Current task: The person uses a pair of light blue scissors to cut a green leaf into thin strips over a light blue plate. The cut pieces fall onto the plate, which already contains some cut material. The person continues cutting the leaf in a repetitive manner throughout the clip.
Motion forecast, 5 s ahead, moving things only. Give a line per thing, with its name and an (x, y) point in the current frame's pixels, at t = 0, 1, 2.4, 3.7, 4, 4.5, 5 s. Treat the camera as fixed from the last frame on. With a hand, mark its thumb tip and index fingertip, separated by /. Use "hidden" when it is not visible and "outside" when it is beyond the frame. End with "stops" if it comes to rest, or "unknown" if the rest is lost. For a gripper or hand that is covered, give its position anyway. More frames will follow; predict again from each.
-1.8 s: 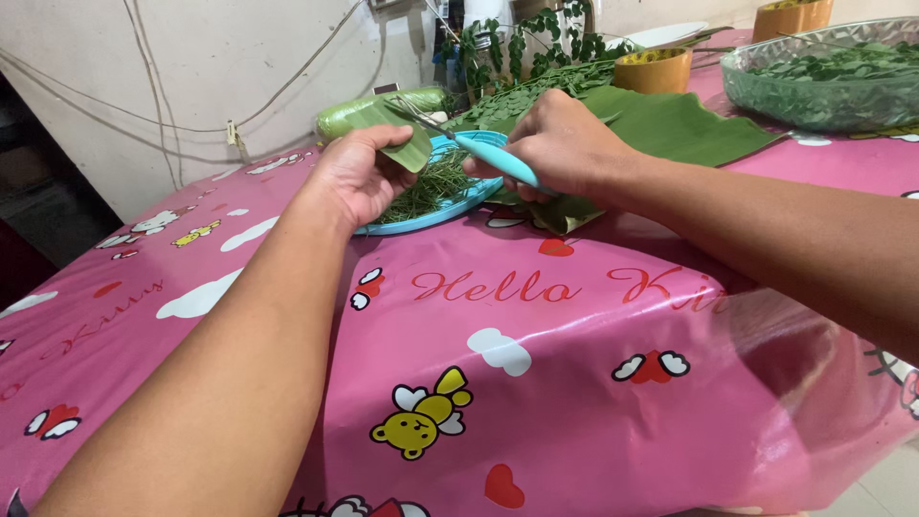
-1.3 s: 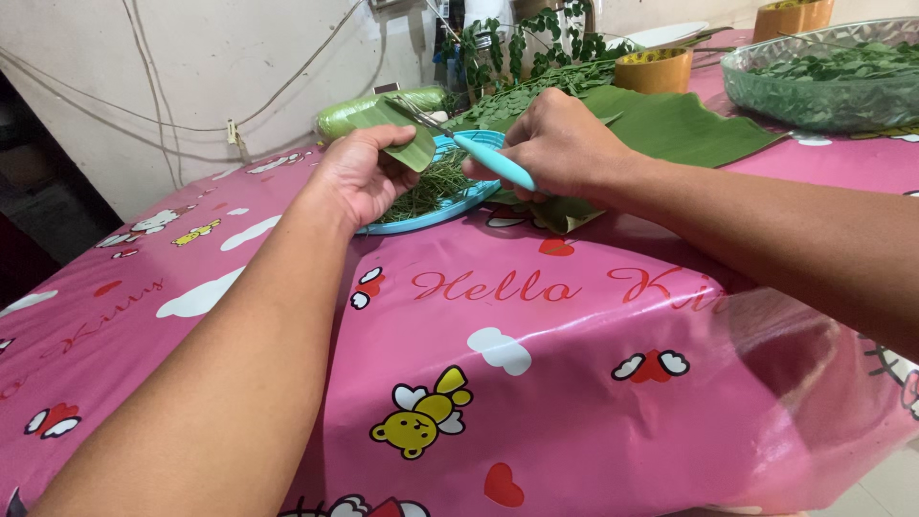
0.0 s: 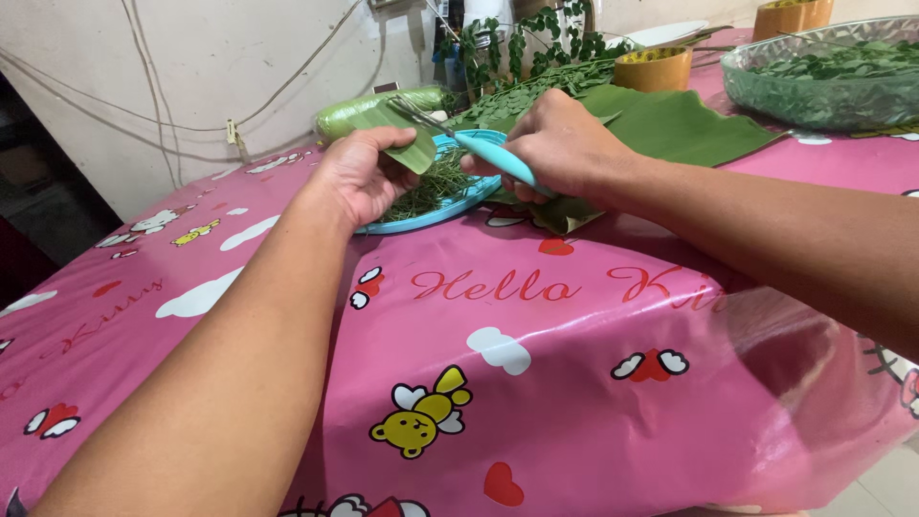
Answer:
folded green banana leaf piece: (396, 132) (381, 134) (373, 130) (358, 133) (364, 130) (375, 128) (385, 128)
left hand: (409, 129)/(413, 127) (394, 129)/(396, 129) (383, 125)/(384, 126) (365, 126)/(370, 128) (371, 124)/(373, 124) (385, 122)/(386, 121) (397, 123)/(402, 118)
right hand: (468, 162)/(509, 186) (464, 180)/(499, 192) (469, 183)/(507, 196) (470, 181)/(505, 196) (469, 177)/(499, 190) stops

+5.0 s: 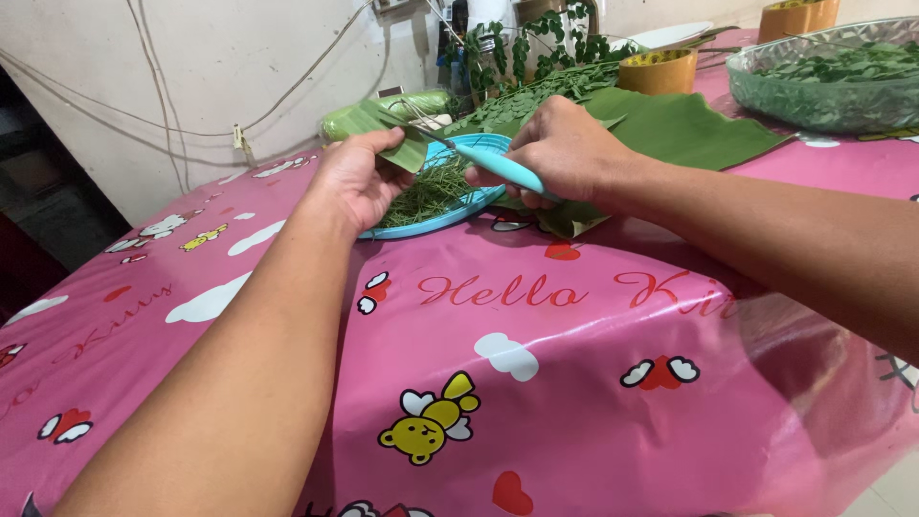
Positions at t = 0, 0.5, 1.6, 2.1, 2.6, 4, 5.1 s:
folded green banana leaf piece: (385, 134) (388, 134) (364, 131) (357, 137) (362, 136) (363, 134) (371, 132)
left hand: (396, 128)/(401, 123) (400, 128)/(403, 125) (373, 126)/(375, 126) (366, 131)/(369, 130) (371, 130)/(372, 130) (377, 133)/(374, 131) (385, 128)/(384, 129)

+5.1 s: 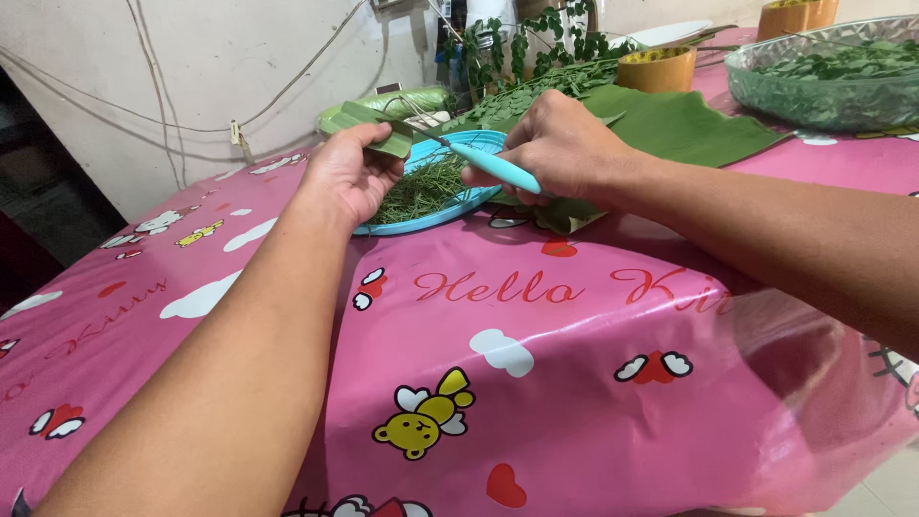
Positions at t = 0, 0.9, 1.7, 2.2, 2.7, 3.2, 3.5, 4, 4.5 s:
folded green banana leaf piece: (370, 128) (367, 126) (377, 127) (385, 129) (385, 127) (385, 126) (385, 126) (390, 127) (382, 126)
left hand: (384, 125)/(383, 125) (381, 122)/(380, 124) (385, 119)/(391, 123) (394, 122)/(397, 125) stops
right hand: (470, 178)/(500, 188) (468, 175)/(502, 190) (467, 178)/(497, 193) (469, 173)/(501, 194) (467, 168)/(504, 192) (468, 170)/(506, 191) (469, 172)/(506, 192) (468, 173)/(496, 186) (473, 156)/(492, 175)

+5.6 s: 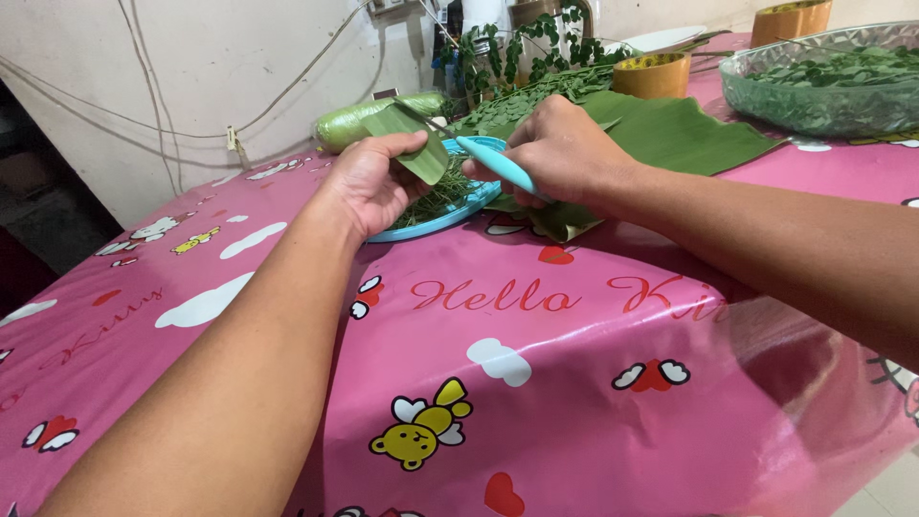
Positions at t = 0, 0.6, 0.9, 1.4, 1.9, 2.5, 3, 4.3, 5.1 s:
folded green banana leaf piece: (409, 139) (394, 140) (381, 134) (376, 132) (377, 132) (387, 134) (399, 135) (353, 130) (355, 131)
left hand: (418, 131)/(425, 133) (404, 130)/(408, 131) (388, 126)/(392, 125) (383, 126)/(387, 124) (385, 123)/(387, 123) (395, 124)/(398, 125) (412, 126)/(414, 132) (374, 130)/(371, 132) (376, 131)/(372, 134)
right hand: (468, 169)/(518, 198) (471, 163)/(503, 187) (476, 173)/(484, 185) (469, 181)/(491, 191) (464, 184)/(497, 199) stops

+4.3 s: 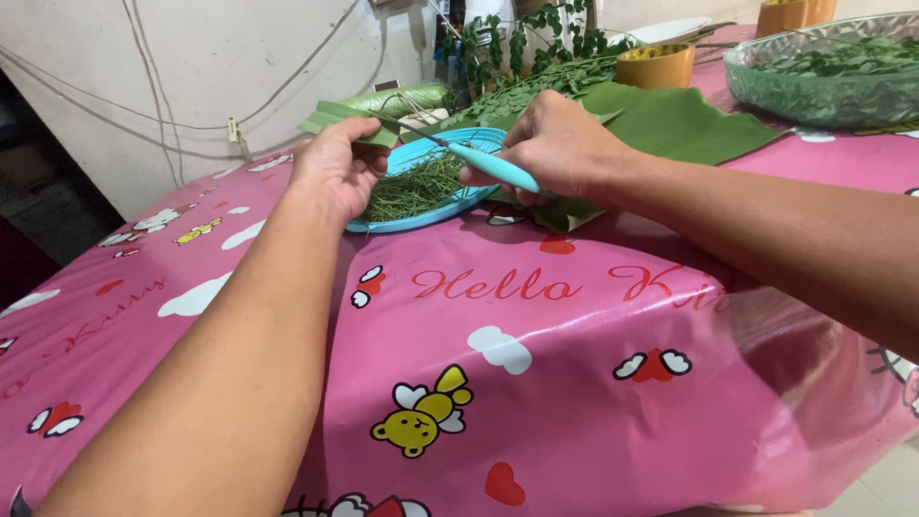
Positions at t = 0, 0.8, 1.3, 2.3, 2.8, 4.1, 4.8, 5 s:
folded green banana leaf piece: (352, 122) (354, 123) (358, 120) (360, 121) (363, 119) (371, 123) (377, 126) (386, 126)
left hand: (373, 121)/(370, 124) (375, 123)/(371, 126) (378, 121)/(373, 124) (379, 120)/(375, 125) (376, 116)/(379, 120) (371, 115)/(375, 118) (376, 118)/(382, 121) (388, 117)/(392, 119)
right hand: (465, 178)/(502, 190) (469, 176)/(502, 189) (477, 164)/(482, 173) (468, 176)/(497, 190) (468, 169)/(502, 186) (467, 175)/(495, 190) (469, 168)/(492, 186) (468, 165)/(494, 185)

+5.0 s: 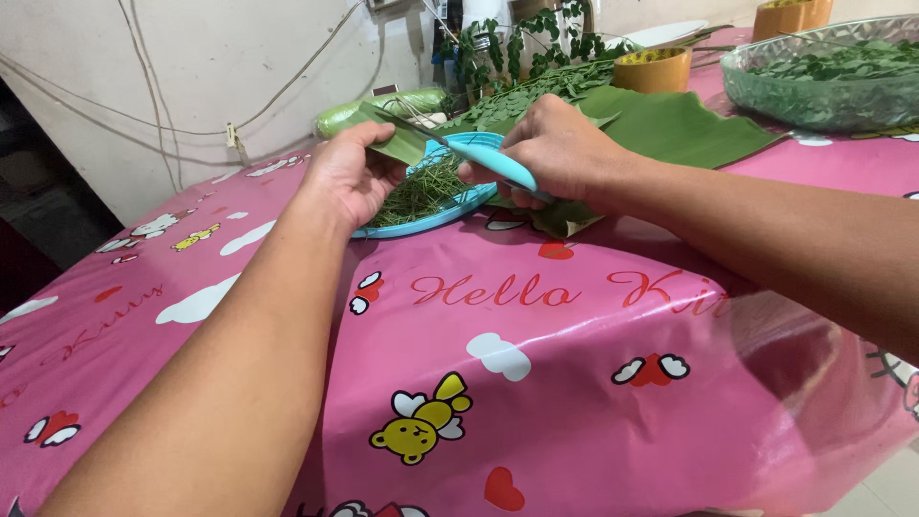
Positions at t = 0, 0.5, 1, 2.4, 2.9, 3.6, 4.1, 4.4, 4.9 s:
folded green banana leaf piece: (385, 132) (399, 135) (395, 137) (388, 133) (389, 133) (397, 136) (370, 137) (350, 131) (347, 130)
left hand: (386, 123)/(390, 125) (396, 124)/(402, 125) (396, 127)/(400, 128) (388, 123)/(392, 125) (388, 122)/(391, 123) (398, 124)/(399, 124) (373, 128)/(375, 130) (360, 130)/(360, 132) (361, 129)/(358, 131)

